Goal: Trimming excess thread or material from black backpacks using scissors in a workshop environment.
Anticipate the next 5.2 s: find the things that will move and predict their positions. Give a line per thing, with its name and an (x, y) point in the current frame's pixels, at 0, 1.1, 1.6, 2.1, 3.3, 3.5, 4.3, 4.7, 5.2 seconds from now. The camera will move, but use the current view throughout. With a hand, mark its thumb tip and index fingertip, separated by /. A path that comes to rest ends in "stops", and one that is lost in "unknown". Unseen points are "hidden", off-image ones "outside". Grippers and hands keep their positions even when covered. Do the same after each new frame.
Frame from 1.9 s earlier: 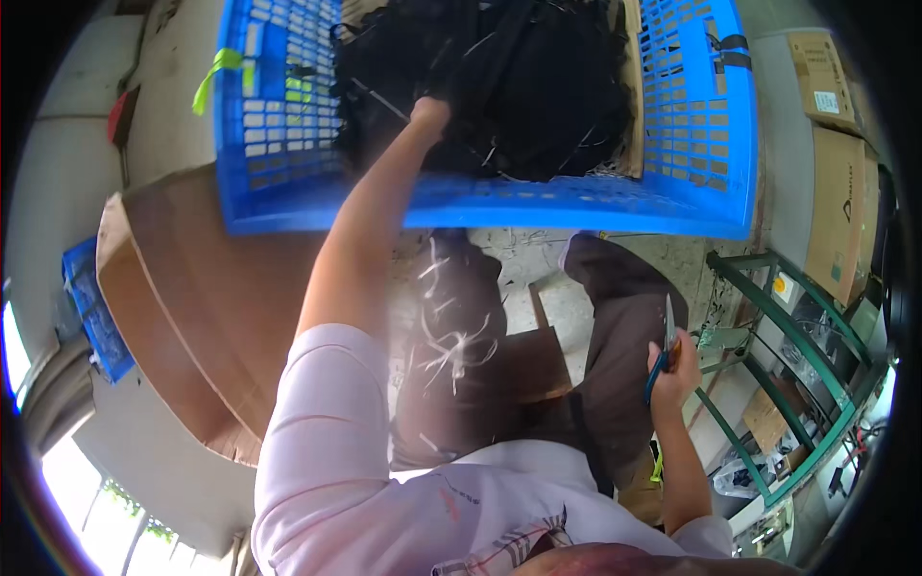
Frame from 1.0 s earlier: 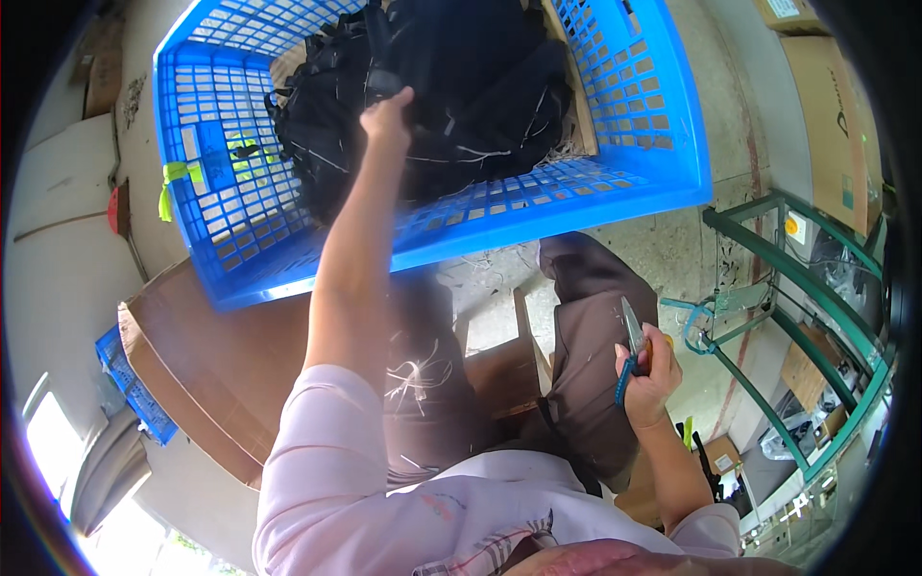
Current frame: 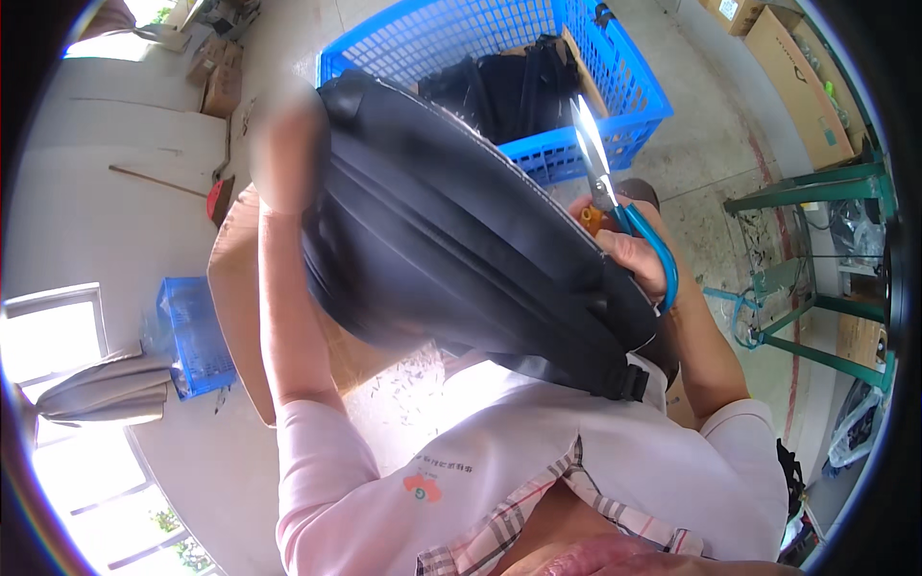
scissors with blue and orange handles: (611, 206) (529, 139) (517, 139) (548, 116) (527, 79) (693, 220) (669, 308) (661, 300) (692, 282)
black backpack: (461, 238) (423, 250) (401, 262) (419, 265) (486, 233) (448, 249) (440, 250) (433, 242) (455, 237)
left hand: (324, 109)/(334, 109) (286, 139)/(290, 123) (286, 144)/(287, 126) (314, 137)/(316, 121) (301, 103)/(314, 99) (227, 154)/(241, 132) (228, 174)/(235, 160) (230, 177)/(236, 157) (243, 152)/(254, 131)
right hand: (596, 242)/(572, 222) (502, 229)/(512, 85) (496, 201)/(538, 141) (518, 191)/(545, 105) (476, 168)/(486, 88) (648, 266)/(662, 181) (636, 344)/(661, 282) (631, 330)/(655, 274) (650, 316)/(678, 259)

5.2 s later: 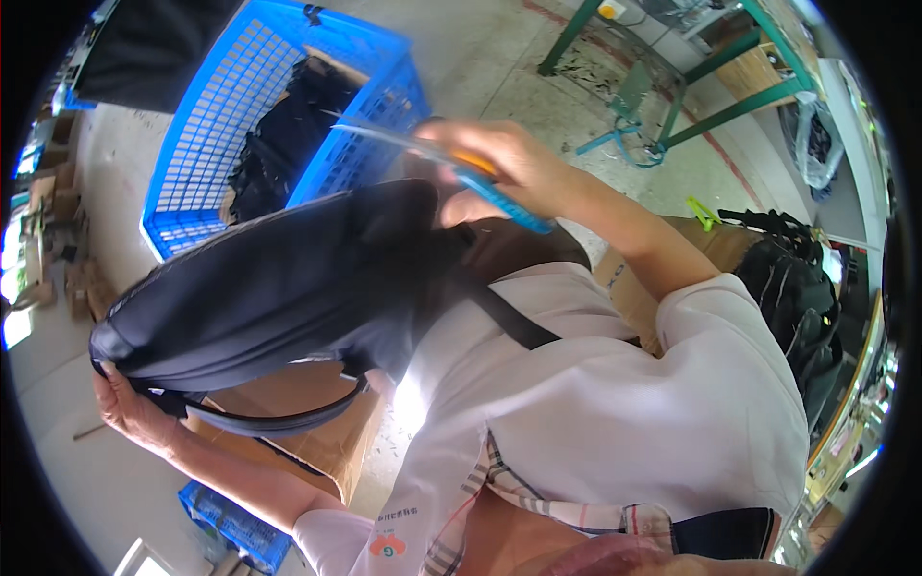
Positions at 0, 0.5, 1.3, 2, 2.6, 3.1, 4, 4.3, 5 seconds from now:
scissors with blue and orange handles: (454, 163) (324, 100) (334, 73) (258, 125) (277, 122) (290, 126) (322, 123) (224, 96) (303, 128)
black backpack: (281, 300) (277, 300) (177, 366) (252, 329) (259, 338) (273, 336) (295, 337) (299, 336) (304, 321)
left hand: (104, 361)/(101, 341) (195, 213)/(194, 195) (132, 370)/(121, 348) (205, 306)/(194, 281) (235, 323)/(221, 297) (249, 329)/(237, 306) (271, 332)/(259, 302) (274, 326)/(261, 292) (231, 347)/(211, 326)
right hand: (439, 230)/(421, 158) (314, 197)/(263, 97) (318, 161)/(304, 72) (292, 167)/(223, 101) (313, 166)/(268, 103) (332, 176)/(279, 107) (372, 179)/(306, 114) (285, 183)/(218, 122) (342, 193)/(290, 164)

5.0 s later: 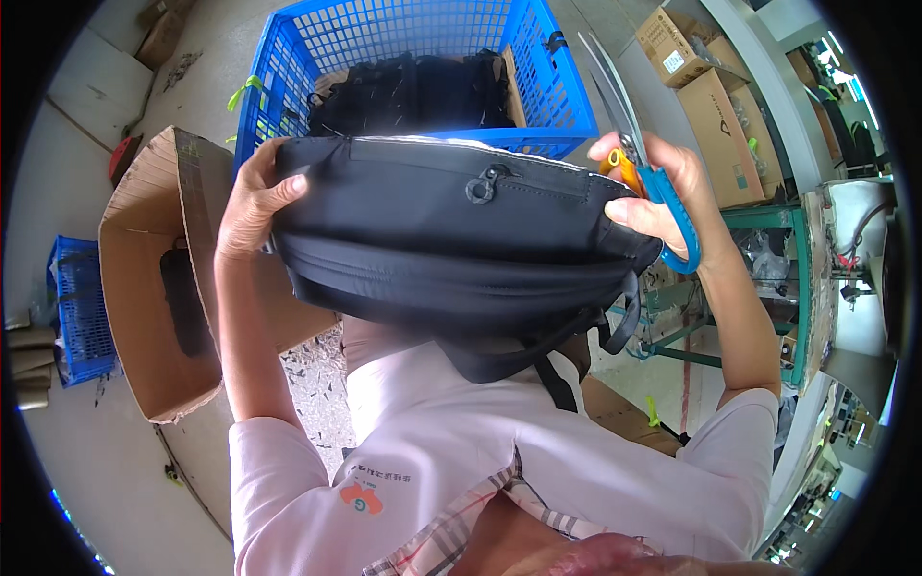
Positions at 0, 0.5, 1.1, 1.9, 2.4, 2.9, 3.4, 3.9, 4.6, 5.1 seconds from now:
scissors with blue and orange handles: (641, 166) (657, 189) (650, 192) (610, 187) (594, 188) (595, 186) (580, 182) (562, 181) (502, 168) (474, 162)
black backpack: (454, 242) (465, 239) (456, 244) (444, 245) (434, 251) (428, 250) (428, 251) (416, 248) (408, 251) (404, 249)
left hand: (326, 183)/(314, 146) (318, 177)/(303, 139) (306, 188)/(293, 150) (301, 199)/(286, 160) (292, 213)/(275, 176) (295, 221)/(276, 179) (300, 217)/(281, 176) (301, 222)/(283, 175) (303, 227)/(289, 179) (298, 229)/(283, 181)
right hand: (610, 214)/(600, 161) (654, 268)/(651, 169) (637, 245)/(650, 181) (601, 236)/(618, 176) (587, 243)/(604, 177) (584, 240)/(594, 174) (582, 245)/(583, 167) (562, 232)/(562, 164) (506, 222)/(512, 152) (477, 213)/(481, 146)

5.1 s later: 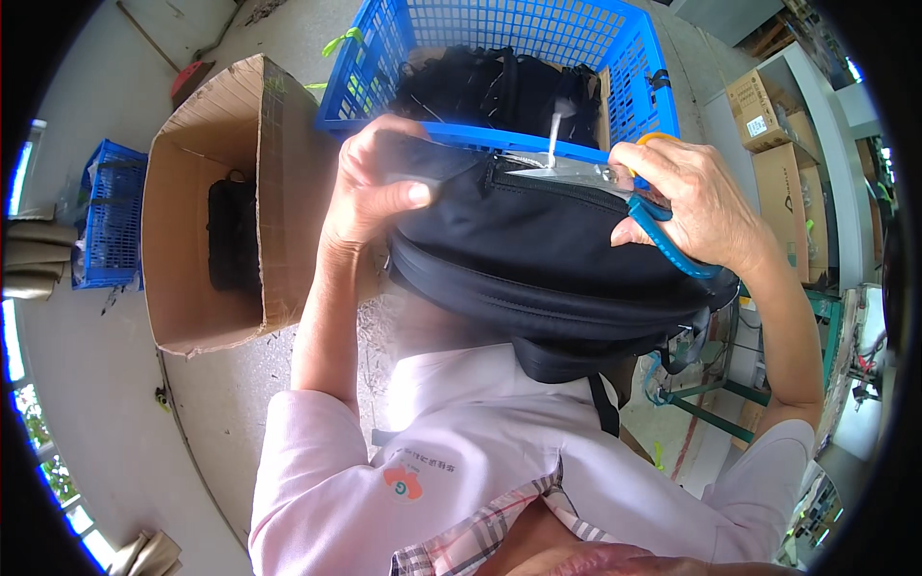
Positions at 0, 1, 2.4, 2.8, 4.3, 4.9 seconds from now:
scissors with blue and orange handles: (625, 190) (624, 191) (718, 87) (329, 147) (639, 234) (715, 181)
black backpack: (540, 252) (510, 241) (448, 178) (159, 186) hidden (286, 180)
black backpack: (497, 95) (497, 95) hidden hidden (550, 12) (569, 86)
left hand: (436, 198)/(419, 141) (427, 198)/(420, 142) (280, 76)/(294, 76) unknown
right hand: (615, 238)/(635, 178) (610, 233)/(623, 173) (680, 61)/(677, 50) (260, 113)/(278, 124) (639, 243)/(650, 220) (681, 190)/(696, 143)

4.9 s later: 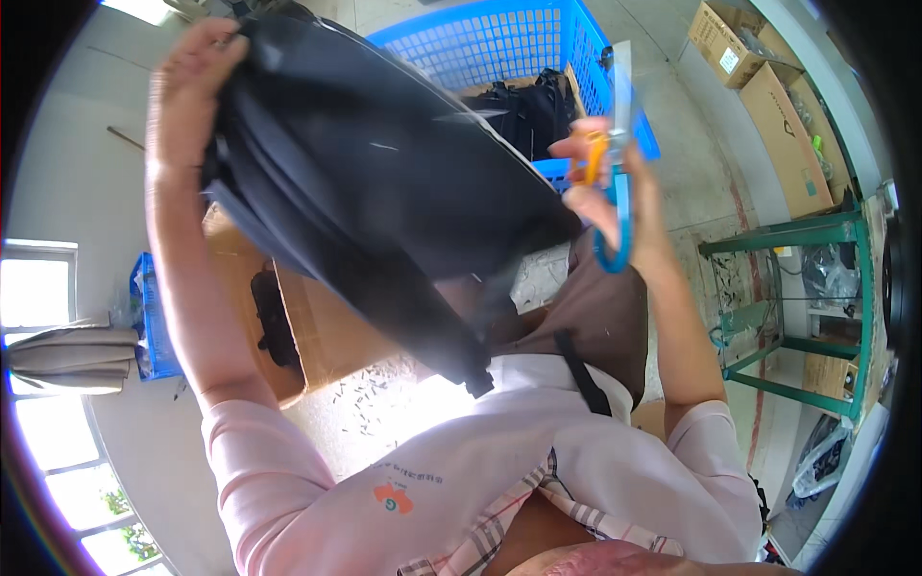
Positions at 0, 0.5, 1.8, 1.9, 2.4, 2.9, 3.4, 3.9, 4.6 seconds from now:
scissors with blue and orange handles: (614, 166) (570, 255) (537, 239) (534, 240) (528, 236) (513, 233) (540, 240) (515, 238) (500, 237)
black backpack: (389, 180) (425, 224) (428, 221) (426, 220) (422, 224) (421, 226) (419, 232) (420, 240) (418, 245)
left hand: (241, 35)/(245, 23) (329, 105)/(328, 99) (317, 120)/(317, 118) (318, 123)/(318, 120) (313, 127)/(314, 125) (315, 137)/(314, 135) (303, 145)/(303, 142) (304, 158)/(304, 156) (308, 163)/(308, 162)
right hand: (572, 194)/(583, 136) (540, 285)/(550, 238) (522, 286)/(551, 241) (520, 282)/(549, 243) (512, 291)/(544, 235) (503, 270)/(524, 227) (524, 283)/(555, 238) (501, 275)/(523, 233) (484, 274)/(508, 235)

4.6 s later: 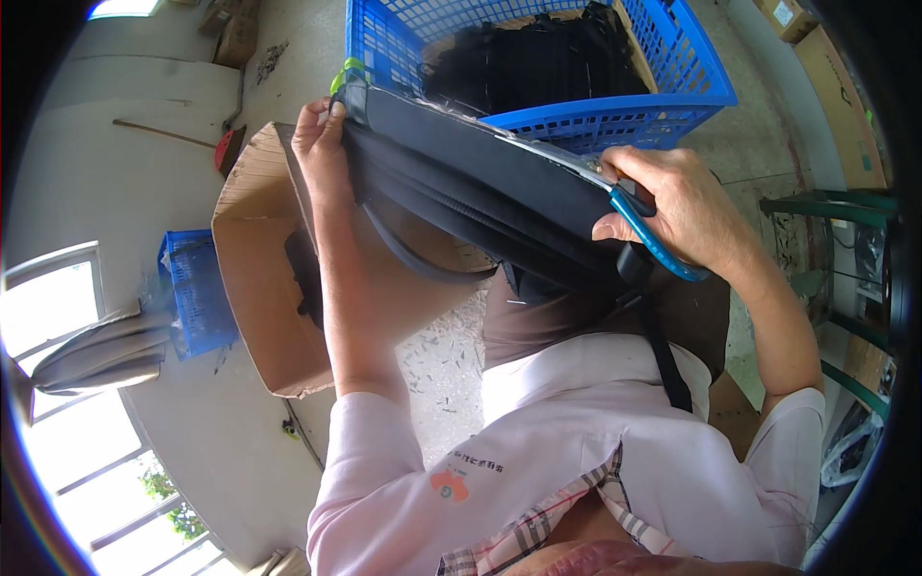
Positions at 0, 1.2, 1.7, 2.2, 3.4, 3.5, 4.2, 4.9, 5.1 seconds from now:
scissors with blue and orange handles: (614, 190) (593, 179) (582, 164) (578, 154) (675, 212) (702, 209) (764, 225) (734, 196) (730, 197)
black backpack: (487, 194) (488, 191) (489, 187) (489, 182) (561, 178) (572, 183) (648, 189) (631, 197) (627, 198)
left hand: (338, 103)/(337, 101) (349, 102)/(348, 100) (349, 101)/(348, 98) (353, 101)/(350, 96) (453, 48)/(450, 46) (476, 47)/(470, 42) (597, 38)/(587, 42) (552, 55)/(544, 63) (544, 55)/(536, 62)
right hand: (597, 239)/(620, 187) (579, 219)/(605, 168) (570, 209)/(597, 157) (565, 210)/(594, 151) (643, 226)/(664, 173) (667, 224)/(677, 175) (721, 262)/(752, 187) (696, 243)/(742, 174) (693, 239)/(742, 161)

